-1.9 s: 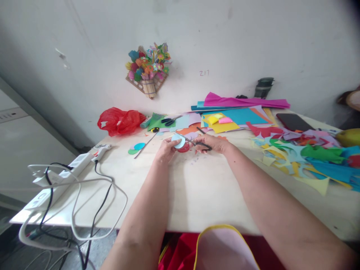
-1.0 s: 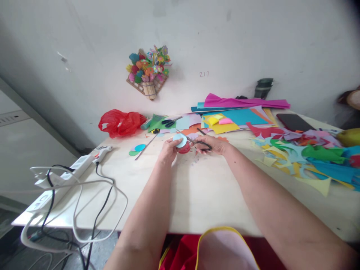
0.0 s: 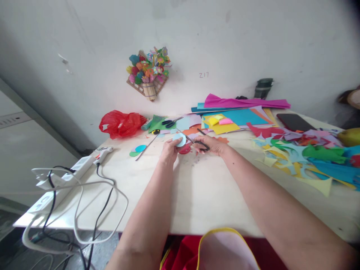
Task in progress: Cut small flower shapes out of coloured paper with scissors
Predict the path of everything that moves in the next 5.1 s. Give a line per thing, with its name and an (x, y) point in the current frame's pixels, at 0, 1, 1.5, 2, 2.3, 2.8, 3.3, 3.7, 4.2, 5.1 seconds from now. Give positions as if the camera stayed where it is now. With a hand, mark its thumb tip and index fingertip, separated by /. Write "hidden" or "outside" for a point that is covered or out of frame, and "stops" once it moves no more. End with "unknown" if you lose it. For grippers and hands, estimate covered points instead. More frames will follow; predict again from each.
dark-handled metal scissors: (195, 143) (188, 141) (186, 141) (187, 142) (187, 142) (187, 141) (188, 141) (188, 142) (188, 143) (197, 133)
right hand: (190, 147)/(195, 148) (182, 145)/(190, 146) (178, 144)/(186, 146) (179, 145)/(187, 147) (179, 145)/(187, 147) (178, 145)/(187, 147) (178, 145)/(186, 147) (179, 146)/(186, 147) (179, 148)/(187, 148) (187, 140)/(192, 136)

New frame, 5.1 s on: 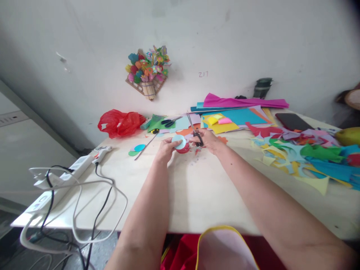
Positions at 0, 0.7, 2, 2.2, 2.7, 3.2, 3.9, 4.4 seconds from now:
dark-handled metal scissors: (196, 133) (193, 133) (187, 139) (186, 139) (185, 140) stops
light blue paper circle: (179, 142) (185, 146) (174, 137) stops
left hand: (183, 141)/(180, 141) (190, 147)/(186, 146) (179, 135)/(176, 135) (178, 134)/(175, 135) (178, 134)/(175, 135) stops
right hand: (186, 140)/(191, 135) (187, 142)/(190, 135) (180, 140)/(187, 145) (178, 141)/(185, 146) (177, 140)/(183, 147) (175, 142)/(182, 147) stops

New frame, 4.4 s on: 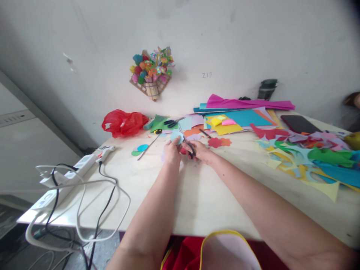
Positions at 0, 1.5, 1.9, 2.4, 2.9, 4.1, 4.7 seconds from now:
dark-handled metal scissors: (187, 142) (190, 141) (189, 142) (189, 143) (194, 142) stops
left hand: (180, 135)/(177, 138) (181, 137)/(178, 136) (181, 137)/(178, 136) (181, 136)/(178, 136) (185, 137)/(181, 137) stops
right hand: (178, 145)/(185, 148) (182, 144)/(189, 149) (181, 144)/(188, 149) (180, 146)/(187, 149) (188, 145)/(195, 150) (189, 147)/(198, 152) (190, 147)/(198, 151)

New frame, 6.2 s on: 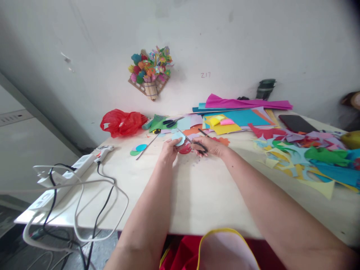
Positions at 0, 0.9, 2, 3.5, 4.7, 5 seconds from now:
right hand: (189, 149)/(194, 148) (186, 146)/(194, 149) (188, 148)/(193, 148) (182, 141)/(188, 146) stops

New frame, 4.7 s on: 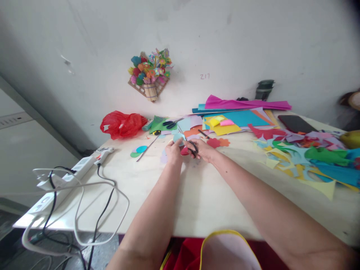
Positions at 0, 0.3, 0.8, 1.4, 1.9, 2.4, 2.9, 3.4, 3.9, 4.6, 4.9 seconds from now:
dark-handled metal scissors: (187, 142) (188, 142) (196, 142) stops
right hand: (179, 142)/(186, 147) (180, 143)/(188, 146) (188, 144)/(196, 148) (189, 150)/(197, 151) stops

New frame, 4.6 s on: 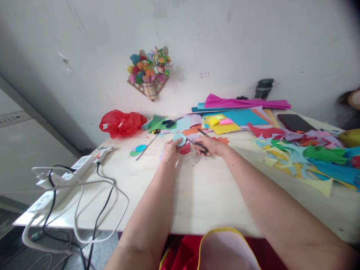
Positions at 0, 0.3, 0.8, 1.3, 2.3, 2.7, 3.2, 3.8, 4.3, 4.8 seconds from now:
dark-handled metal scissors: (194, 143) (194, 143) (198, 136) (197, 133) (196, 133) (198, 132) (194, 137) (191, 139) stops
left hand: (184, 138)/(179, 137) (183, 138)/(179, 137) (185, 138)/(181, 137) (190, 140)/(186, 140) (189, 140)/(186, 138) (188, 138)/(185, 138) (186, 137)/(182, 137) (184, 136)/(179, 137) stops
right hand: (188, 148)/(195, 149) (189, 149)/(194, 149) (191, 144)/(196, 141) (189, 141)/(193, 135) (187, 141)/(192, 134) (188, 137)/(194, 133) (186, 143)/(191, 141) (183, 142)/(190, 146) stops

